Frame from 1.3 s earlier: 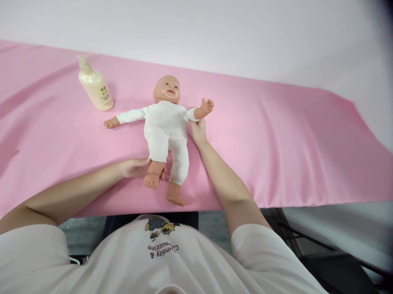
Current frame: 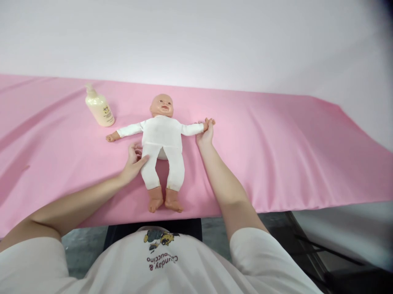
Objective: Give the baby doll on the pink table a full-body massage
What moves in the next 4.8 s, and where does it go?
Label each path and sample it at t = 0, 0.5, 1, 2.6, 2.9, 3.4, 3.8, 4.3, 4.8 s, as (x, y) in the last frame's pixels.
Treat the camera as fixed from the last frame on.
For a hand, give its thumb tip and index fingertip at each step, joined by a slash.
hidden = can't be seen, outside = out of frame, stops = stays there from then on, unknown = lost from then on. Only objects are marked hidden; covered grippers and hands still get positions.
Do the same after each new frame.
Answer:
left hand: (149, 154)/(142, 144) (199, 121)/(199, 109) (202, 123)/(199, 125) (200, 113)/(198, 118) (201, 118)/(201, 118) unknown
right hand: (211, 119)/(205, 118) (204, 118)/(199, 118) (202, 117)/(200, 120) (195, 117)/(188, 116) (201, 116)/(192, 115) (199, 117)/(194, 114) (200, 117)/(194, 113) (200, 118)/(191, 121) (200, 119)/(199, 113)

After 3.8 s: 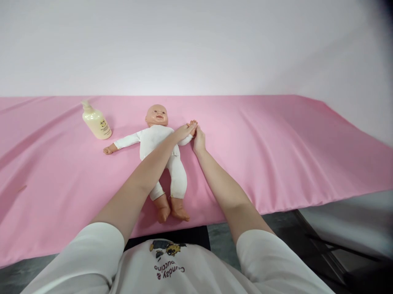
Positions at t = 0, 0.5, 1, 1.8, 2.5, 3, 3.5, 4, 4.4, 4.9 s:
left hand: (196, 122)/(199, 125) (190, 121)/(193, 116) (194, 125)/(196, 116) (193, 126)/(199, 120) (193, 127)/(195, 127) (194, 126)/(195, 129) (195, 125)/(195, 130) (195, 123)/(195, 130) (195, 122)/(195, 127) (189, 118)/(191, 121)
right hand: (195, 123)/(189, 120) (194, 125)/(187, 128) (195, 125)/(193, 120) (196, 125)/(196, 122) (195, 126)/(193, 128) (197, 125)/(191, 127) (195, 125)/(191, 129) (194, 125)/(185, 127) (195, 125)/(184, 133) (190, 127)/(189, 139)

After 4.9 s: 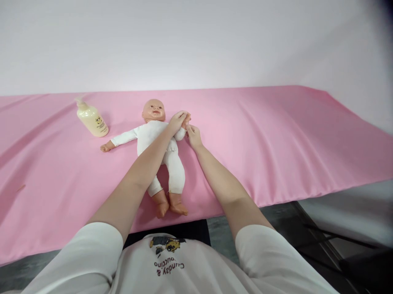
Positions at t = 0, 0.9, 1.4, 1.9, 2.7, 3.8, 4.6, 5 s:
left hand: (186, 113)/(188, 116) (188, 111)/(185, 119) (190, 111)/(187, 121) (192, 115)/(189, 126) (190, 120)/(188, 129) (187, 122)/(189, 123) (186, 124)/(190, 124) (186, 124)/(191, 126)
right hand: (187, 122)/(187, 134) (188, 122)/(187, 134) (191, 121)/(188, 133) (194, 120)/(190, 133) (192, 120)/(189, 126) (190, 121)/(190, 124) (189, 122)/(192, 125) (190, 121)/(193, 126)

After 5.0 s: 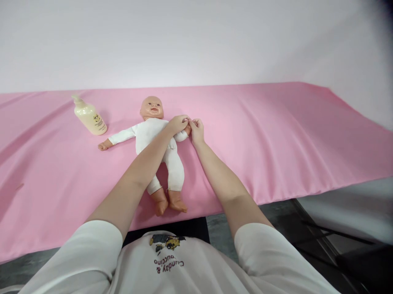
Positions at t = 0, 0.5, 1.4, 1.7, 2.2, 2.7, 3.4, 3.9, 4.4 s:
left hand: (185, 122)/(190, 123) (185, 120)/(185, 125) (186, 122)/(188, 126) (186, 121)/(190, 124) (194, 132)/(196, 123) (192, 127)/(196, 121) (193, 128)/(193, 122) (184, 114)/(187, 120) (155, 108)/(159, 113)
right hand: (189, 119)/(193, 123) (188, 120)/(190, 123) (194, 116)/(192, 124) (190, 118)/(191, 122) (202, 116)/(195, 121) (197, 116)/(193, 119) (193, 118)/(193, 120) (197, 119)/(196, 118) (188, 124)/(189, 120)

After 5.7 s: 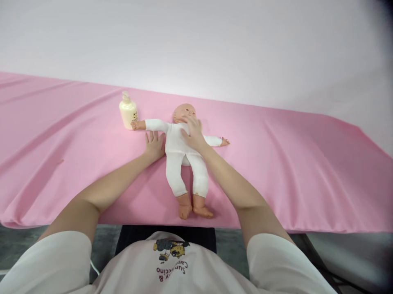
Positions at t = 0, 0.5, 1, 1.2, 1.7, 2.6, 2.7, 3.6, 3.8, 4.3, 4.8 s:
right hand: (181, 129)/(180, 119) (161, 135)/(161, 131) (165, 138)/(159, 136) (164, 142)/(157, 137) (162, 141)/(158, 137) (160, 141)/(162, 141) (161, 139)/(162, 140) (159, 144)/(161, 139) (160, 141)/(161, 139) (162, 140)/(162, 139) (163, 139)/(162, 138)

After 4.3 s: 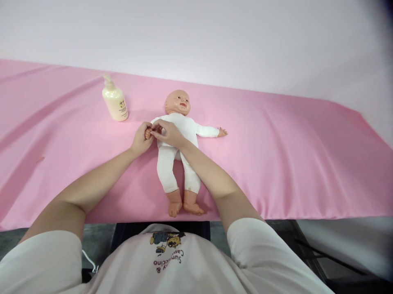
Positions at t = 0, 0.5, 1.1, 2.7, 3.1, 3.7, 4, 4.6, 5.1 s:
left hand: (156, 133)/(152, 130) (156, 135)/(153, 130) (153, 131)/(153, 127) (143, 124)/(153, 128) (148, 126)/(156, 126) (155, 135)/(154, 119) (159, 138)/(153, 118) (159, 132)/(154, 124) (155, 126)/(152, 126)
right hand: (152, 133)/(152, 131) (153, 132)/(152, 131) (156, 132)/(151, 131) (152, 136)/(152, 130) (153, 140)/(148, 131) (154, 134)/(149, 125) (156, 134)/(148, 125) (159, 129)/(150, 122) (155, 131)/(149, 124)

